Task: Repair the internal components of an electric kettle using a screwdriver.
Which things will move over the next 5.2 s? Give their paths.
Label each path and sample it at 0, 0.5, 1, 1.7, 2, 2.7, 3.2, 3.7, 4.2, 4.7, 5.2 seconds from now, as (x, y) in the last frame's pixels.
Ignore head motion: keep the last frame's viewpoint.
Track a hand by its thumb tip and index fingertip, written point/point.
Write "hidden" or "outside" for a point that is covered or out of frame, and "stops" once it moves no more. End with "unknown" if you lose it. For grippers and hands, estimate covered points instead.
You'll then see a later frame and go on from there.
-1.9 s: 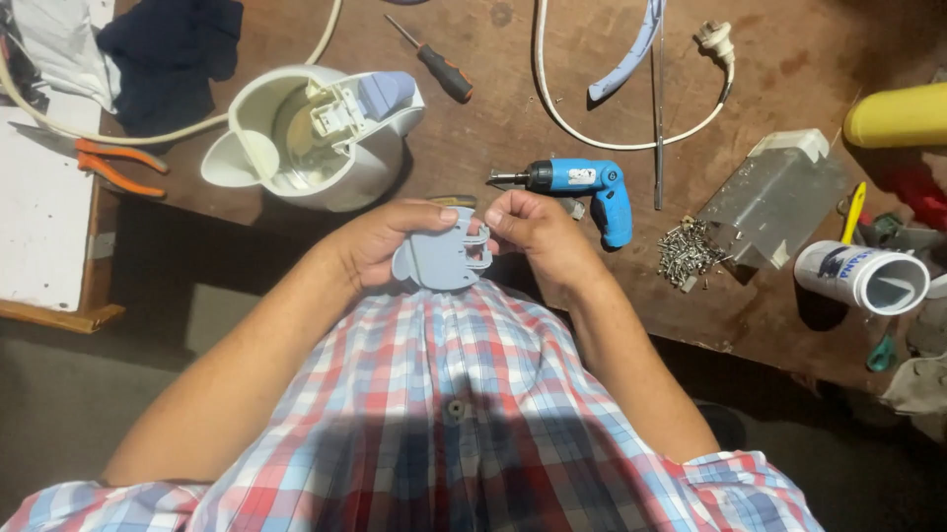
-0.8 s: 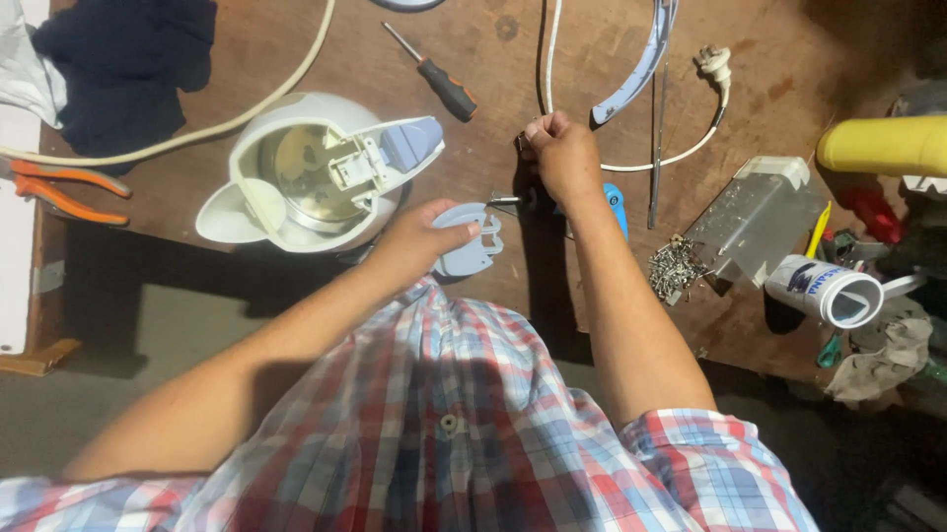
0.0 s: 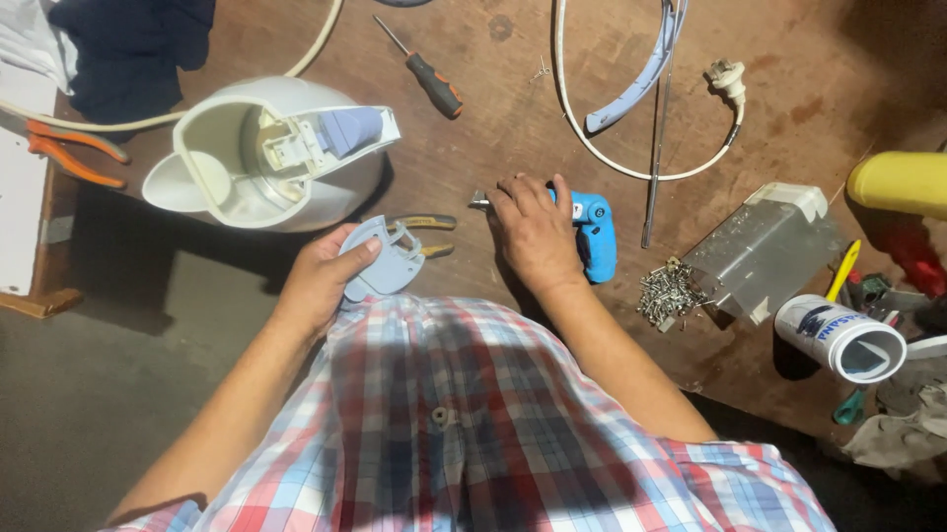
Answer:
light blue plastic kettle lid: (382, 259) (466, 232) (502, 201) stops
blue cordless electric screwdriver: (571, 214) (616, 185) (628, 187) (577, 239) (581, 221) (573, 196) (576, 202) (579, 208) (578, 212) stops
left hand: (381, 245)/(383, 233) (474, 233)/(472, 211) (506, 205)/(503, 181) stops
right hand: (494, 218)/(492, 193) (621, 215)/(661, 176) (631, 219)/(655, 211) (564, 290)/(617, 266) (581, 263)/(622, 231) (557, 221)/(588, 198) (561, 230)/(593, 207) (566, 236)/(601, 207) (567, 243)/(604, 215) (567, 246)/(607, 219) (566, 252)/(606, 221)

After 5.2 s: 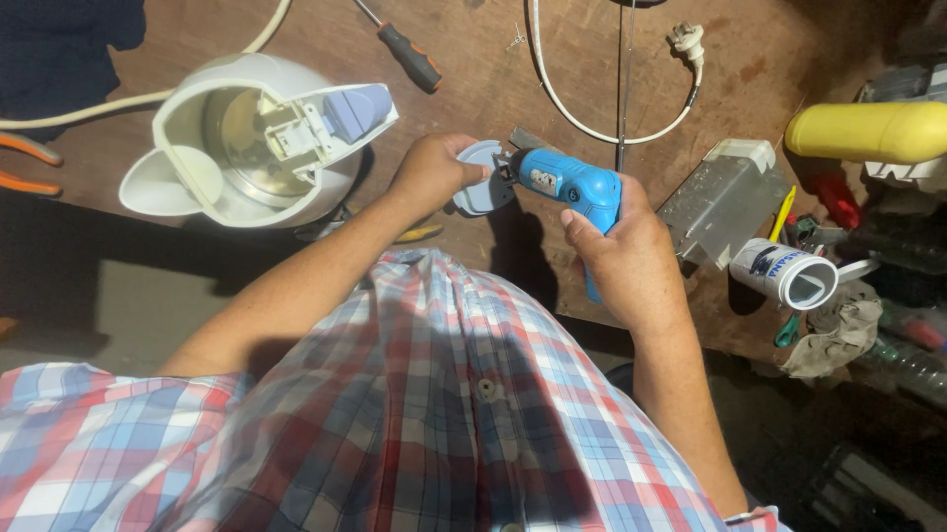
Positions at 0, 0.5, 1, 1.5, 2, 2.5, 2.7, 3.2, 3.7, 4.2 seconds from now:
blue cordless electric screwdriver: (574, 183) (591, 202) (582, 237) (566, 242) stops
right hand: (571, 219)/(602, 187) (589, 234)/(615, 201) (569, 268)/(601, 237) (553, 271)/(589, 241) (555, 275)/(591, 245) (553, 275)/(589, 245) (553, 276)/(590, 244) (555, 279)/(590, 247) stops

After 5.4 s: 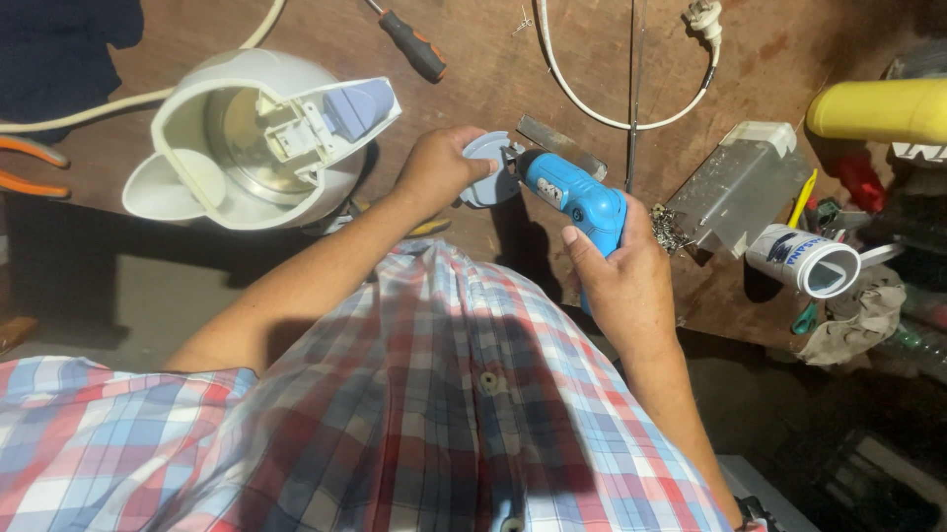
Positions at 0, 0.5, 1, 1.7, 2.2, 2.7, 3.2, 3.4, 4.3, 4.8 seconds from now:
light blue plastic kettle lid: (490, 168) (489, 167) (490, 169) (487, 169) (511, 200) (503, 213) (502, 219) (502, 219) (506, 222) (511, 216)
left hand: (498, 172)/(496, 144) (500, 172)/(497, 144) (502, 173)/(496, 144) (491, 171)/(488, 141) (523, 197)/(525, 163) (507, 163)/(533, 190) (517, 165)/(533, 200) (517, 167)/(532, 201) (525, 169)/(535, 204) (500, 205)/(518, 191)
right hand: (575, 230)/(608, 198) (573, 232)/(605, 198) (574, 233)/(609, 198) (579, 218)/(605, 212) (507, 250)/(523, 159) (500, 263)/(526, 169) (496, 264)/(527, 177) (495, 262)/(529, 179) (494, 264)/(534, 184) (491, 259)/(539, 181)

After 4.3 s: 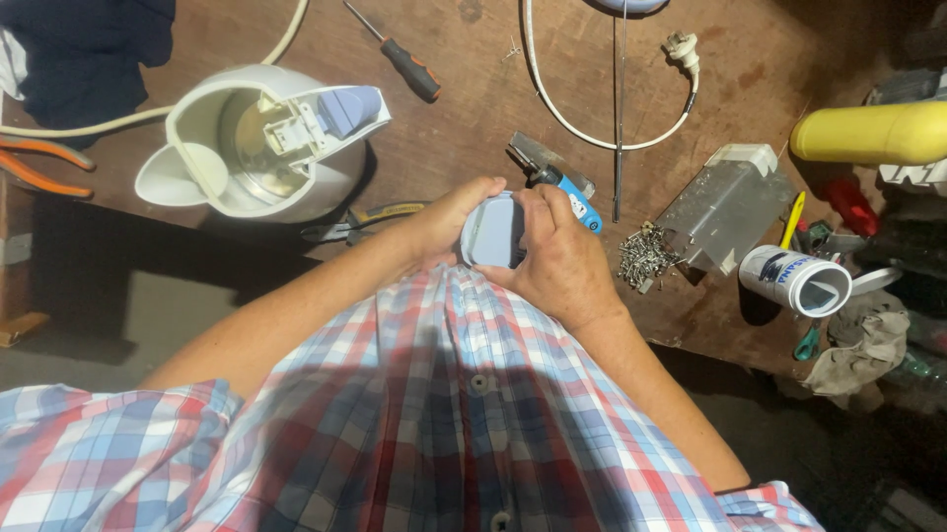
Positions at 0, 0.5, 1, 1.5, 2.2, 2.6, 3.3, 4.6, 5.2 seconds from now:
light blue plastic kettle lid: (494, 231) (500, 227) (500, 222) (490, 224) (490, 241) (489, 240) (498, 249) (533, 226) (526, 246)
left hand: (512, 182)/(523, 215) (489, 216)/(508, 204) (479, 221)/(503, 200) (479, 167)/(516, 195) (502, 184)/(519, 224) (496, 181)/(503, 218) (494, 198)/(534, 207) (536, 215)/(542, 170) (538, 232)/(537, 222)
right hand: (482, 270)/(520, 194) (480, 266)/(526, 194) (490, 268)/(517, 183) (500, 243)/(516, 190) (506, 233)/(513, 203) (509, 236)/(515, 204) (531, 251)/(524, 215) (563, 181)/(506, 189) (538, 195)/(498, 212)

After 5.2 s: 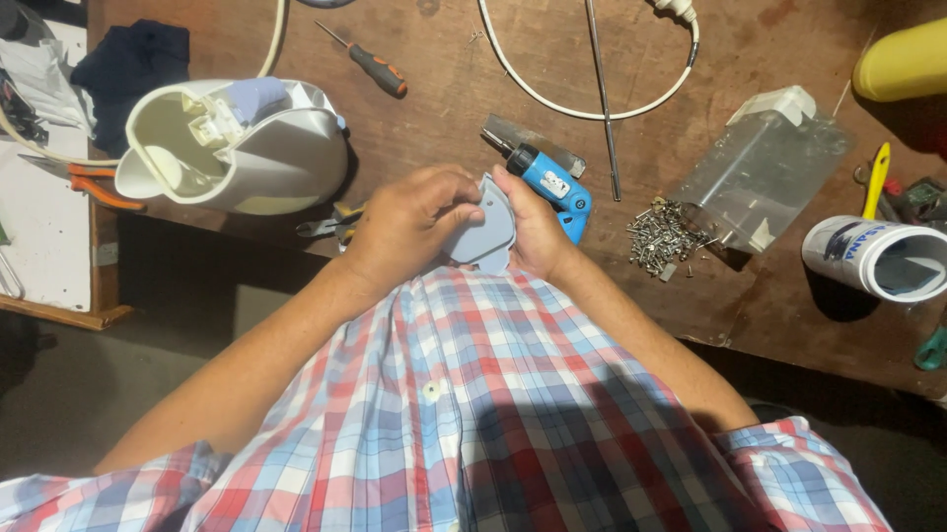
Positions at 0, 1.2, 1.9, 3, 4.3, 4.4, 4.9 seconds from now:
light blue plastic kettle lid: (481, 225) (486, 228) (464, 215) (458, 205) stops
left hand: (484, 207)/(482, 197) (483, 177)/(466, 189) (445, 168)/(441, 193) (484, 250)/(469, 164) (477, 252)/(461, 166) (477, 253)/(461, 161) (476, 231)/(455, 149)
right hand: (492, 171)/(457, 193) (493, 176)/(470, 191) (488, 171)/(442, 201) (482, 197)/(465, 214) (471, 229)/(457, 166) (468, 221)/(455, 163) (471, 207)/(464, 172)

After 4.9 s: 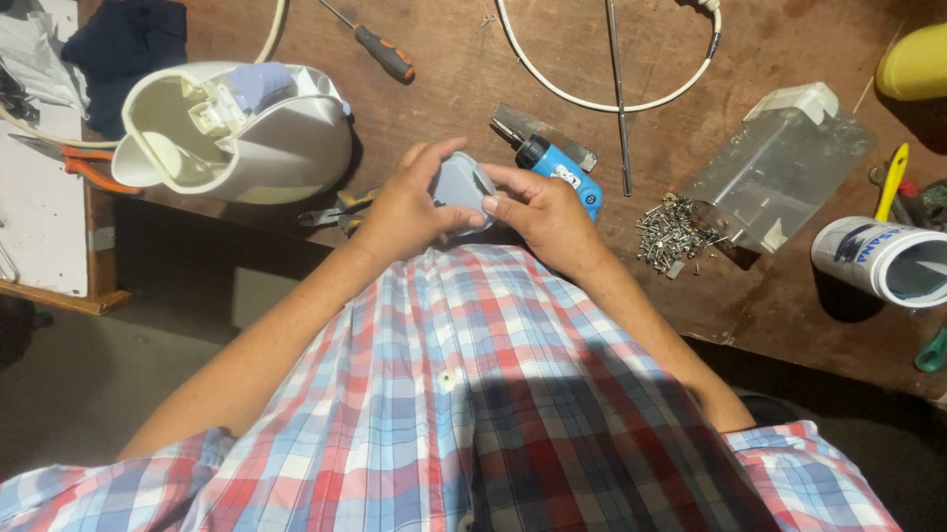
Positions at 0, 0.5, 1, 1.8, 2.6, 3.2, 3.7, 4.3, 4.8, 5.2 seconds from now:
light blue plastic kettle lid: (462, 191) (459, 177) (469, 171) (468, 181) (468, 181) (459, 176) (461, 178) (463, 184) (464, 187) (460, 191)
left hand: (483, 224)/(462, 139) (460, 166)/(443, 160) (470, 187)/(456, 146) (468, 180)/(465, 151) (442, 154)/(468, 144) (439, 139)/(468, 126) (435, 138)/(477, 131) (437, 140)/(480, 133) (440, 152)/(473, 131) (391, 122)/(463, 126)
right hand: (478, 200)/(472, 163) (483, 193)/(484, 139) (481, 199)/(501, 126) (484, 206)/(500, 144) (487, 201)/(502, 153) (481, 197)/(491, 149) (483, 200)/(504, 191) (480, 203)/(484, 197) (481, 206)/(495, 167) (488, 186)/(488, 164)

